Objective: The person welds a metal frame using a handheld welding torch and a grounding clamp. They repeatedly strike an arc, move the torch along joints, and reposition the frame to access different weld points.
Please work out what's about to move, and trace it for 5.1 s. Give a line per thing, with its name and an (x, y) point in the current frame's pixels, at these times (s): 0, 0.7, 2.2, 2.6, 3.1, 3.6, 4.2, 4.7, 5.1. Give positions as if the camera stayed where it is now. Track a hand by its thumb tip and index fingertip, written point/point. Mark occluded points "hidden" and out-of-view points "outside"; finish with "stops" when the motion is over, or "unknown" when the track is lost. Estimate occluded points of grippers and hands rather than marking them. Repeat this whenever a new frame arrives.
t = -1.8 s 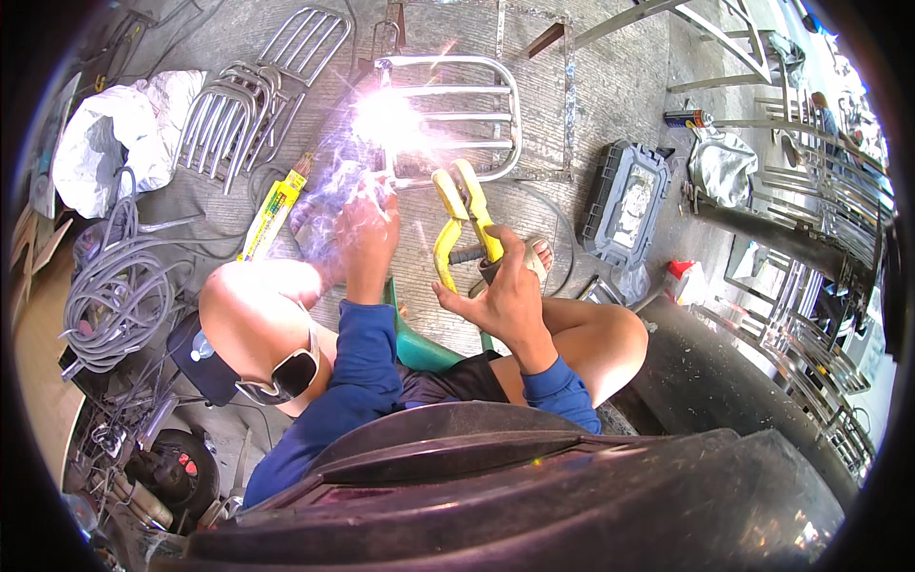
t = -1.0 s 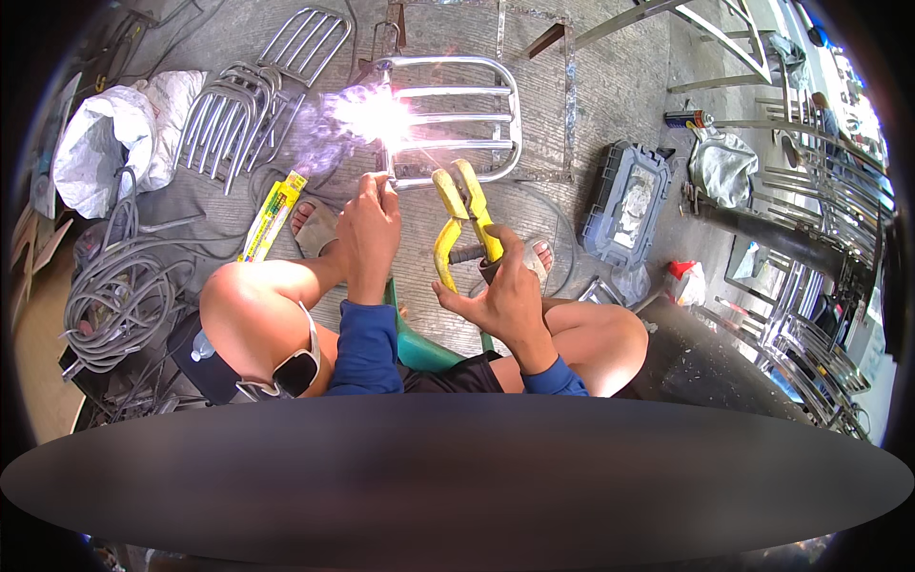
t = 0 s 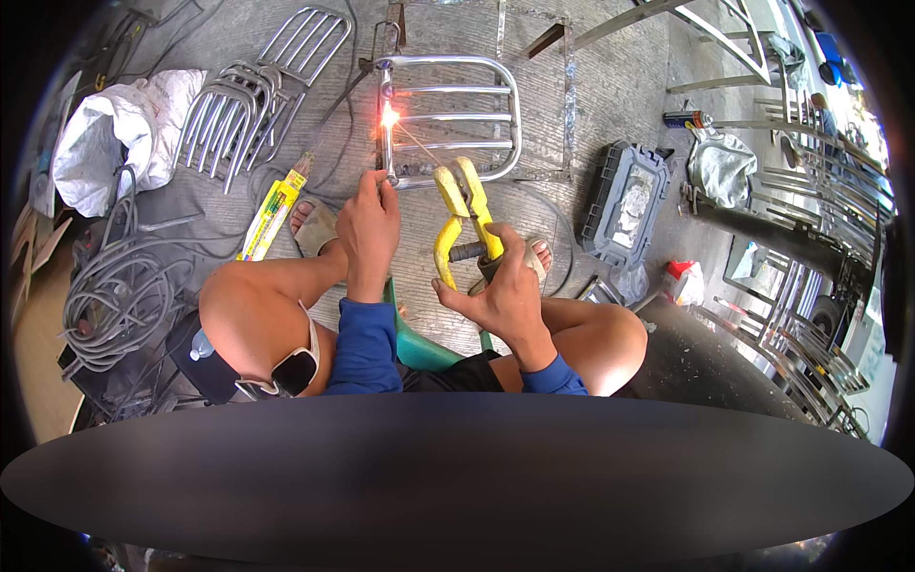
yellow electrode holder: (466, 214) (464, 214) (466, 213) (466, 212) (464, 210) (491, 216) (482, 230) (475, 228) (470, 231)
thin metal filler rod: (387, 154) (388, 161) (389, 155) (388, 157) (388, 160) (387, 164) (386, 186) stops
left hand: (387, 182)/(383, 176) (387, 186)/(382, 178) (388, 184)/(383, 175) (386, 190)/(378, 181) (373, 183)/(361, 172) (386, 189)/(382, 186) (381, 211)/(377, 211) (386, 209)/(381, 208) (386, 205)/(379, 203)
right hand: (437, 287)/(498, 224) (434, 289)/(493, 227) (438, 286)/(498, 223) (436, 285)/(495, 223) (438, 282)/(488, 220) (454, 290)/(518, 233) (452, 301)/(512, 240) (450, 301)/(502, 238) (447, 300)/(495, 232)

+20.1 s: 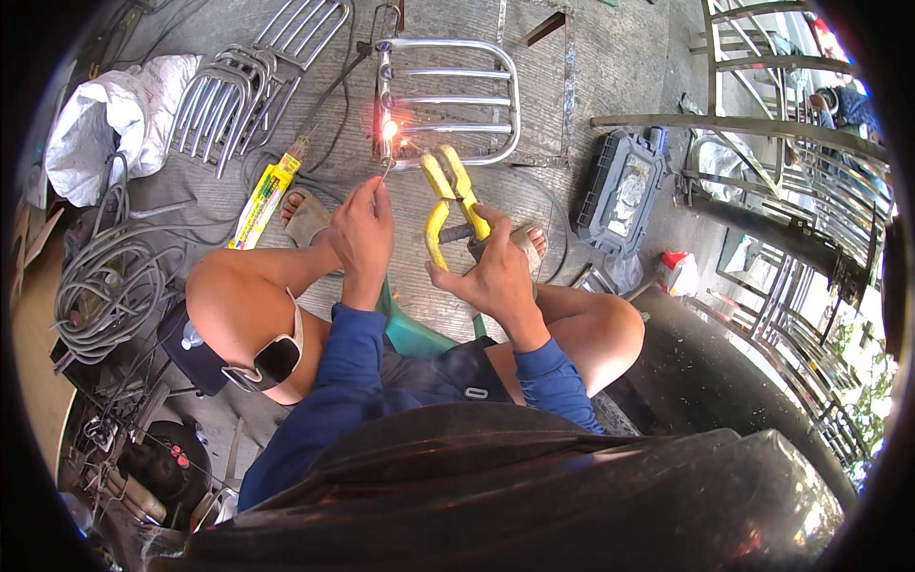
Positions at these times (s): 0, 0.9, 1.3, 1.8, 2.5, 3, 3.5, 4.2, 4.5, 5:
yellow electrode holder: (453, 199) (450, 200) (448, 199) (448, 198) (491, 181) (541, 189) (631, 163) (590, 119) (575, 114) (583, 113)
thin metal filler rod: (387, 167) hidden hidden hidden (340, 143) (382, 161) (510, 164) (496, 194) stops
left hand: (381, 186)/(377, 180) (391, 211)/(383, 207) (391, 209)/(377, 196) (385, 210)/(372, 187) (341, 179)/(337, 178) (381, 187)/(382, 188) (504, 137)/(502, 138) (509, 117)/(498, 124) (509, 116)/(500, 123) (518, 114)/(531, 127)
right hand: (432, 270)/(484, 211) (432, 269)/(479, 209) (428, 268)/(475, 210) (426, 268)/(475, 207) (449, 253)/(517, 201) (484, 253)/(560, 212) (573, 233)/(651, 191) (561, 179)/(614, 140) (551, 176)/(602, 133) (556, 174)/(605, 133)

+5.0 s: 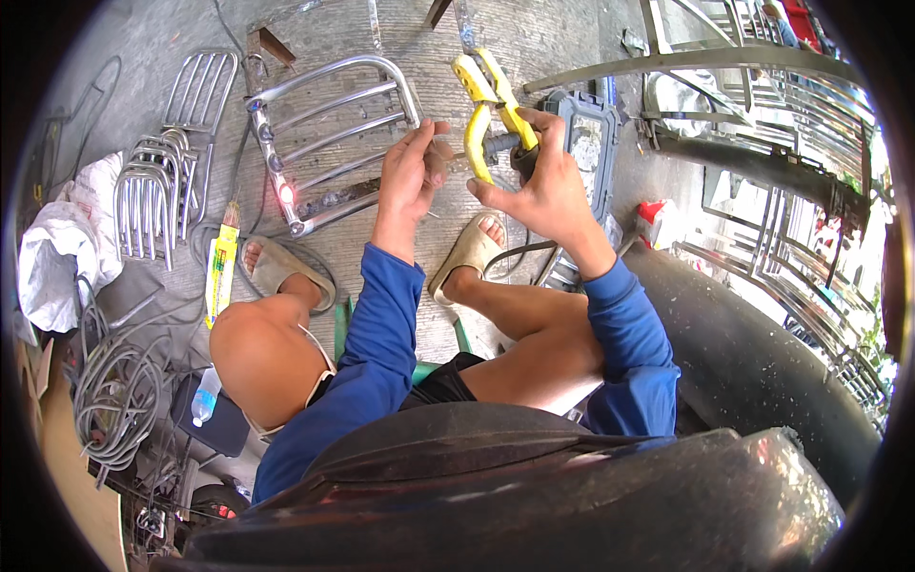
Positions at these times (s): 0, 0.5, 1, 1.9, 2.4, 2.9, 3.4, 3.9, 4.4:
yellow electrode holder: (492, 103) (484, 107) (477, 112) stops
right hand: (478, 186)/(527, 119) (476, 185)/(519, 115) (478, 189)/(513, 122) stops

